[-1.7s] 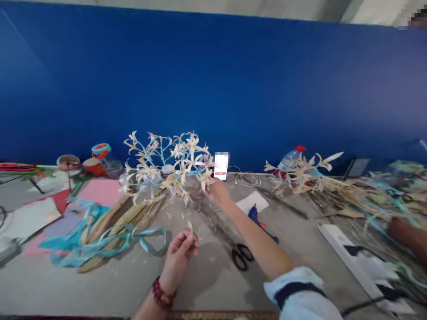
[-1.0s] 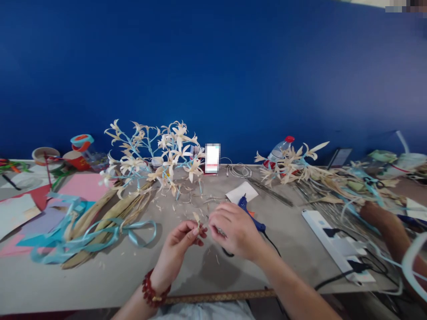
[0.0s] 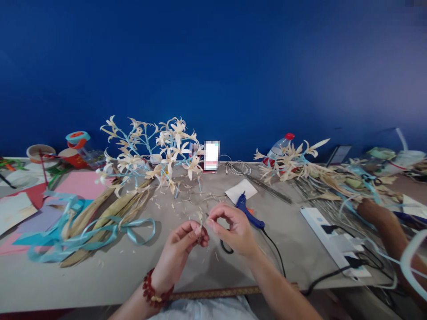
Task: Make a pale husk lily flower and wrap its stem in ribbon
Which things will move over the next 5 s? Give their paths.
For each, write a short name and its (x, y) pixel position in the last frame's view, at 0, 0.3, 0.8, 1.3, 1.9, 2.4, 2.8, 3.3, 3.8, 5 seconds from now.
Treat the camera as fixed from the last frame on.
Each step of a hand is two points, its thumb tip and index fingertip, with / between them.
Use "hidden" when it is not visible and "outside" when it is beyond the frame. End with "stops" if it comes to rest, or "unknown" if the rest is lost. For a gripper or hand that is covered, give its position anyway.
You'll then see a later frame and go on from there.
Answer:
pale husk petal: (207, 218) (205, 218) (205, 219) (205, 220) (207, 220) (208, 222) (208, 230) (208, 234) (209, 235) (207, 226)
left hand: (201, 229)/(203, 234) (201, 229)/(203, 236) (202, 231)/(204, 238) (202, 230)/(205, 237) (203, 231)/(204, 239) (202, 233)/(203, 239) (203, 235)/(204, 241) (203, 234)/(206, 242) (205, 236)/(206, 243) (206, 232)/(205, 237)
right hand: (210, 221)/(212, 224) (209, 221)/(209, 224) (209, 219)/(209, 222) (210, 221)/(210, 225) (210, 225)/(211, 224) (211, 227)/(213, 227) (211, 229)/(212, 229) (210, 234)/(212, 232) (209, 234)/(212, 234) (206, 234)/(210, 234)

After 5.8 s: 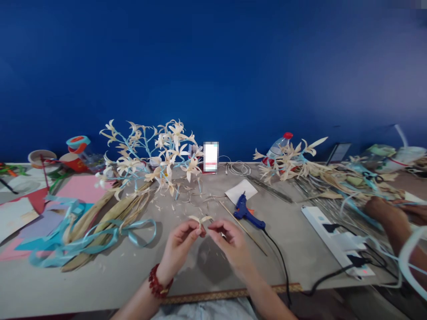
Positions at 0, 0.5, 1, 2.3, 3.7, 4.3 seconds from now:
small pale husk flower: (201, 221) (193, 217) (191, 214) stops
blue hot glue gun: (246, 212) (244, 211) hidden (211, 236) (211, 240) (209, 241)
pale husk petal: (207, 219) (199, 212) (196, 210) stops
left hand: (201, 229)/(202, 233) (194, 223)/(195, 226) (191, 221)/(193, 223) (191, 224)/(193, 227) stops
right hand: (213, 230)/(212, 229) (256, 223)/(248, 209) unknown

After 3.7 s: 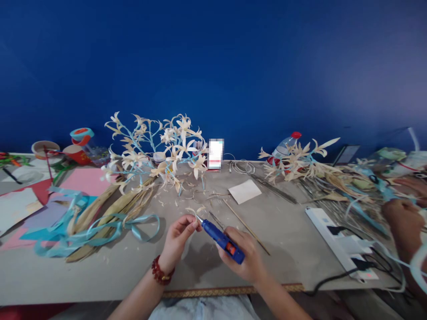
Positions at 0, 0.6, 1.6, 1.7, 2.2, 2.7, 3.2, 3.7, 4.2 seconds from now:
small pale husk flower: (195, 213) (195, 213) (189, 210) (185, 207) (186, 206) (189, 208) (187, 206) (196, 211) (194, 210)
blue hot glue gun: (222, 239) (221, 240) (242, 206) stops
pale husk petal: (201, 209) (200, 208) (194, 206) (190, 203) (191, 202) (193, 204) (191, 201) (201, 207) (200, 206)
pale husk petal: hidden hidden hidden hidden hidden hidden (202, 188) (205, 219) (206, 223)
left hand: (197, 222)/(198, 225) (195, 222)/(197, 225) (190, 220)/(191, 223) (187, 217)/(188, 220) (188, 216)/(190, 219) (191, 217)/(192, 222) (189, 215)/(190, 217) (199, 220)/(199, 222) (197, 219)/(198, 222)
right hand: (221, 245)/(223, 242) (220, 246)/(223, 244) (243, 213)/(246, 206) (243, 213)/(247, 206) (219, 184)/(219, 185) (186, 169)/(187, 164) (204, 188)/(203, 189) (211, 218)/(210, 217) (211, 222)/(208, 224)

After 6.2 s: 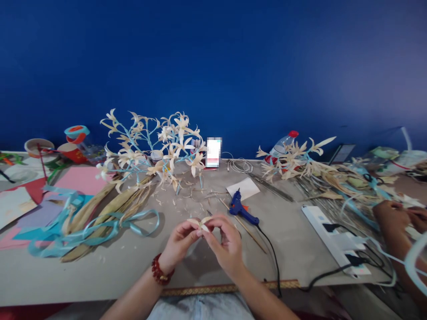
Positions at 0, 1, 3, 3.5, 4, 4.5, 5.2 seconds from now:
small pale husk flower: (199, 224) (202, 229) (194, 216) (193, 216) (198, 220) (200, 224) (197, 220)
left hand: (201, 232)/(201, 232) (203, 235)/(207, 238) (196, 226)/(195, 229) (194, 224)/(195, 229) (195, 228)/(197, 229) (199, 230)/(201, 233) (197, 226)/(197, 227)

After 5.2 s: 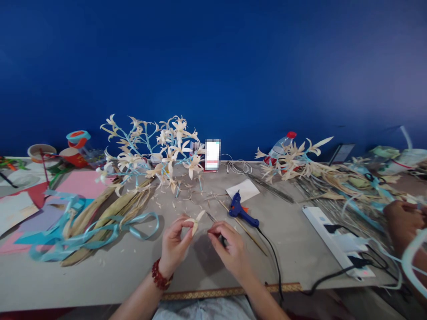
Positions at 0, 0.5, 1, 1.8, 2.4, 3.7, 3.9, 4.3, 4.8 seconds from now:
small pale husk flower: (195, 222) (195, 217) (193, 214) (194, 215) (194, 215) (193, 214) (192, 214) (192, 214) (176, 207)
blue hot glue gun: (241, 210) (239, 210) (234, 218) (219, 243) (218, 243) (216, 244) (216, 244) (222, 236) (245, 208)
left hand: (195, 228)/(196, 229) (195, 224)/(197, 226) (194, 223)/(195, 225) (193, 224)/(194, 227) (193, 224)/(193, 227) (193, 224)/(193, 227) (193, 224)/(193, 227) (193, 224)/(192, 228) (178, 216)/(178, 217)
right hand: (214, 233)/(211, 237) (245, 218)/(242, 207) unknown

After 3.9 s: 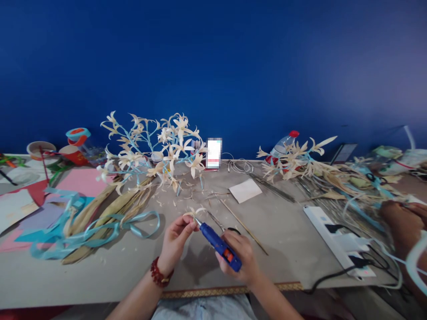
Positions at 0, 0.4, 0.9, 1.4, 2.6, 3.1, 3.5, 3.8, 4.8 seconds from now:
small pale husk flower: (194, 213) (194, 214) (178, 206) (176, 204) (190, 213) (192, 212) (192, 212) (195, 213) (196, 217)
blue hot glue gun: (219, 244) (225, 236) (247, 208) (244, 209) stops
pale husk petal: hidden hidden hidden hidden (200, 224) (200, 224) (208, 214) (202, 218) (199, 220)
left hand: (195, 223)/(195, 226) (194, 223)/(194, 227) (180, 215)/(180, 216) (180, 215)/(179, 216) (192, 221)/(192, 224) (193, 222)/(193, 224) (194, 222)/(194, 226) (196, 223)/(196, 226) (196, 225)/(195, 228)
right hand: (222, 252)/(221, 248) (226, 243)/(225, 240) (250, 213)/(252, 210) (206, 188)/(205, 187) (206, 217)/(204, 219) (205, 227)/(200, 227) (210, 221)/(209, 222) (205, 219)/(203, 221) (205, 220)/(198, 219)

